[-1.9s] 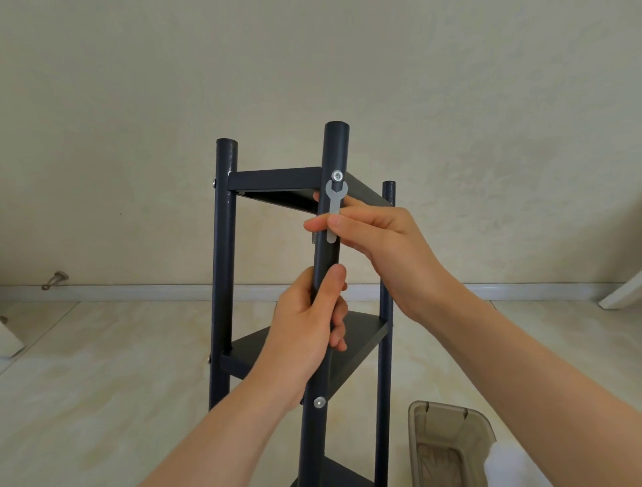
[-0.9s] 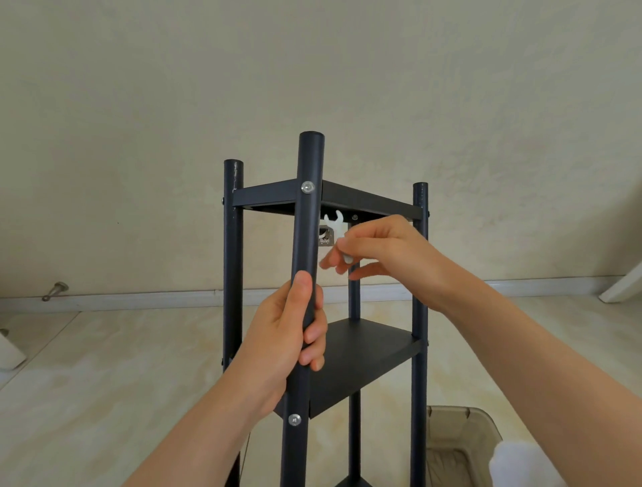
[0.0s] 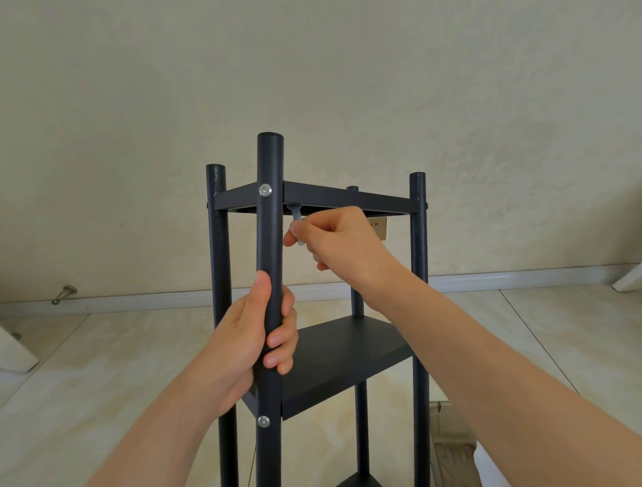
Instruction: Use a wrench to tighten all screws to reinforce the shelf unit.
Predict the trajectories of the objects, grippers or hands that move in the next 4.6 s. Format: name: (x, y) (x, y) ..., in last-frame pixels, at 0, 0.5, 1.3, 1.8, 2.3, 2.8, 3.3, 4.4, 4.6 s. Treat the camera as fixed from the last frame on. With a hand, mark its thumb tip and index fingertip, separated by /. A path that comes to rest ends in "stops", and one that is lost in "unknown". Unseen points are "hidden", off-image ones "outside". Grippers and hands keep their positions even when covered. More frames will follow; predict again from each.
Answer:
left hand: (269, 266)/(292, 319) (258, 272)/(281, 324) (264, 272)/(285, 324) (263, 275)/(283, 328) (264, 273)/(281, 325) (269, 271)/(286, 323) (264, 268)/(282, 323) (266, 270)/(282, 324) (293, 281)/(272, 331)
right hand: (291, 221)/(280, 244) (285, 219)/(276, 244) (290, 227)/(303, 260) (294, 221)/(290, 246) (283, 215)/(279, 251) (298, 222)/(302, 255) (299, 232)/(299, 258) (293, 211)/(286, 230) (305, 226)/(296, 247)

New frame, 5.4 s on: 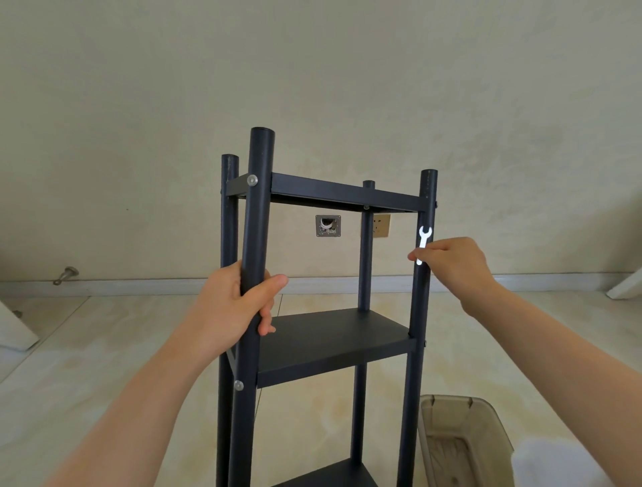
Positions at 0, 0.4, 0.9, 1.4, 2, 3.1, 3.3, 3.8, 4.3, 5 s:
small silver wrench: (422, 242) (423, 241) (384, 244) (375, 241) (348, 233) (341, 207) (341, 211) (353, 217) (341, 214) (318, 202)
black metal shelf unit: (326, 341) (328, 339) (302, 341) (291, 346) (274, 351) (353, 357) (355, 361) (355, 363) (348, 361) (336, 362)
left hand: (285, 274)/(269, 295) (276, 269)/(261, 290) (222, 271)/(213, 286) (209, 275)/(199, 278) (240, 292)/(180, 271) (339, 272)/(358, 300) (330, 263)/(354, 301) (316, 258)/(339, 303) (312, 260)/(327, 306) (288, 260)/(305, 309)
right hand: (411, 250)/(413, 258) (404, 249)/(408, 254) (378, 251)/(368, 257) (371, 250)/(359, 259) (341, 243)/(325, 254) (333, 220)/(314, 227) (332, 226)/(313, 229) (345, 229)/(336, 249) (338, 219)/(324, 240) (316, 203)/(303, 221)

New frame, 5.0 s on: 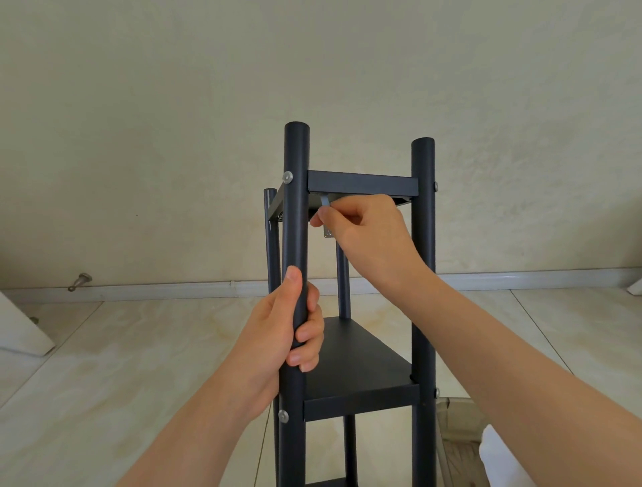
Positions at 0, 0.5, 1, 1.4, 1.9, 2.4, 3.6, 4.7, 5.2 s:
black metal shelf unit: (349, 369) (346, 370) (347, 371) (351, 369) (351, 367) (347, 367) (356, 370) (358, 366) (365, 372)
right hand: (324, 205)/(311, 224) (315, 209)/(304, 230) (311, 210)/(321, 242) (310, 210)/(308, 248) (313, 204)/(315, 238) (333, 212)/(334, 243) (325, 204)/(330, 228) (320, 207)/(317, 238) (325, 204)/(321, 227)

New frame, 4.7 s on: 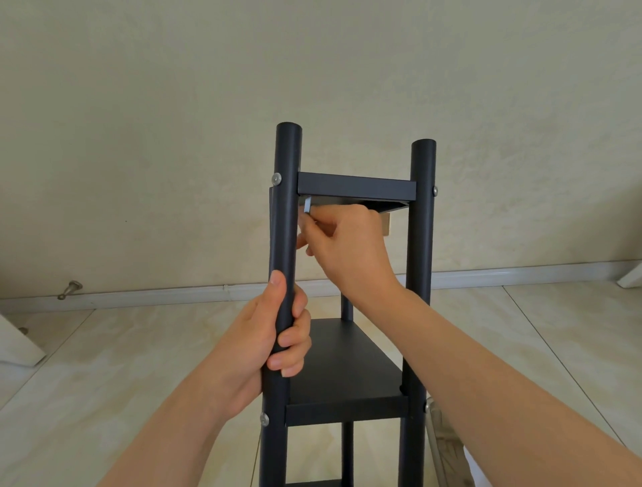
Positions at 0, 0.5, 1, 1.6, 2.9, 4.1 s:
small silver wrench: (307, 207) (309, 202) (333, 240) (412, 223) (435, 210) (374, 227)
black metal shelf unit: (339, 371) (346, 377) (349, 375) (339, 370) (367, 356) (353, 362)
left hand: (284, 268)/(300, 319) (286, 271)/(302, 325) (329, 300)/(300, 337) (321, 303)/(286, 322) (326, 282)/(299, 310) (390, 298)/(388, 303)
right hand: (302, 210)/(300, 241) (308, 207)/(305, 230) (335, 242)/(351, 274) (397, 233)/(395, 243) (417, 220)/(408, 223) (361, 242)/(344, 245)

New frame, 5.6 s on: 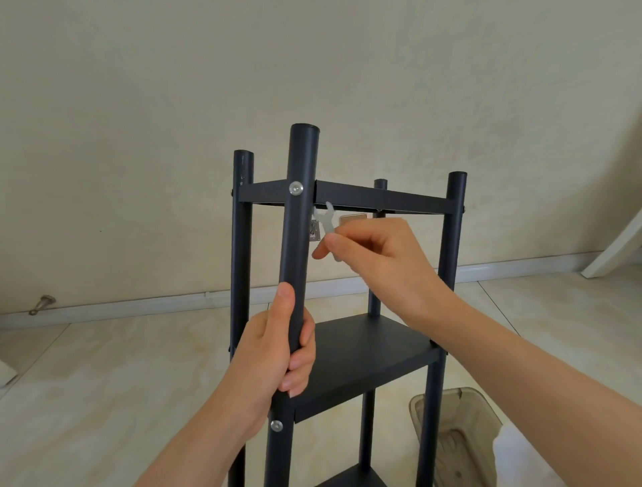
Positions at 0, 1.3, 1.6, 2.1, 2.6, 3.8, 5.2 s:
small silver wrench: (328, 227) (290, 213) (288, 211) (285, 215) stops
black metal shelf unit: (341, 362) (319, 367) (317, 366) (312, 364) (309, 363) (312, 369) (315, 365)
left hand: (292, 287)/(305, 349) (272, 285)/(290, 347) (268, 280)/(285, 343) (254, 275)/(278, 338) (242, 279)/(266, 344) (248, 282)/(271, 350) (249, 281)/(273, 347)
right hand: (327, 236)/(312, 257) (286, 217)/(286, 252) (281, 214)/(279, 249) (277, 208)/(273, 237) (283, 226)/(284, 255) (279, 213)/(276, 240) (280, 219)/(273, 241)

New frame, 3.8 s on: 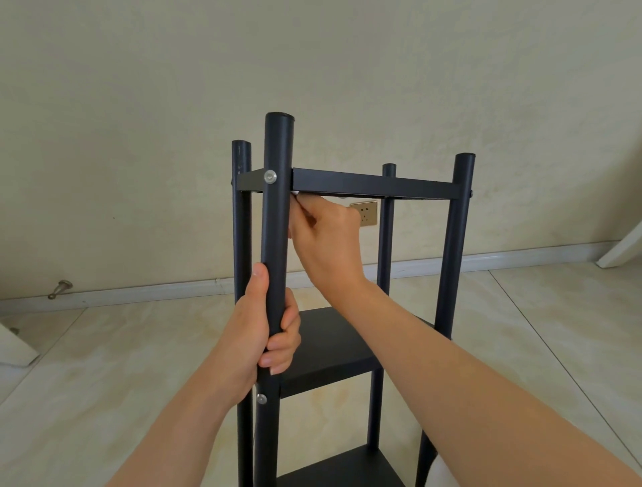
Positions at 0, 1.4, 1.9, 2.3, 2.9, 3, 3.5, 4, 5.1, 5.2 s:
small silver wrench: (296, 194) (299, 198) (313, 202) (325, 205) (315, 214) (315, 212) (316, 201) (330, 218) (309, 372) (304, 385)
black metal shelf unit: (329, 349) (332, 346) (337, 346) (337, 342) (345, 344) (344, 341) (332, 337) (327, 335) (314, 351) (317, 356)
left hand: (266, 264)/(288, 331) (267, 264)/(290, 328) (280, 258)/(301, 324) (294, 259)/(305, 319) (358, 308)/(346, 298) (351, 305)/(335, 282) (343, 385)/(313, 363) (344, 390)/(345, 389) (290, 393)/(289, 407) (286, 394)/(288, 412)
right hand: (294, 196)/(291, 223) (296, 203)/(288, 225) (300, 194)/(295, 219) (323, 212)/(324, 240) (312, 227)/(294, 240) (311, 224)/(293, 234) (311, 218)/(294, 222) (324, 232)/(309, 238) (309, 385)/(294, 394) (303, 395)/(290, 405)

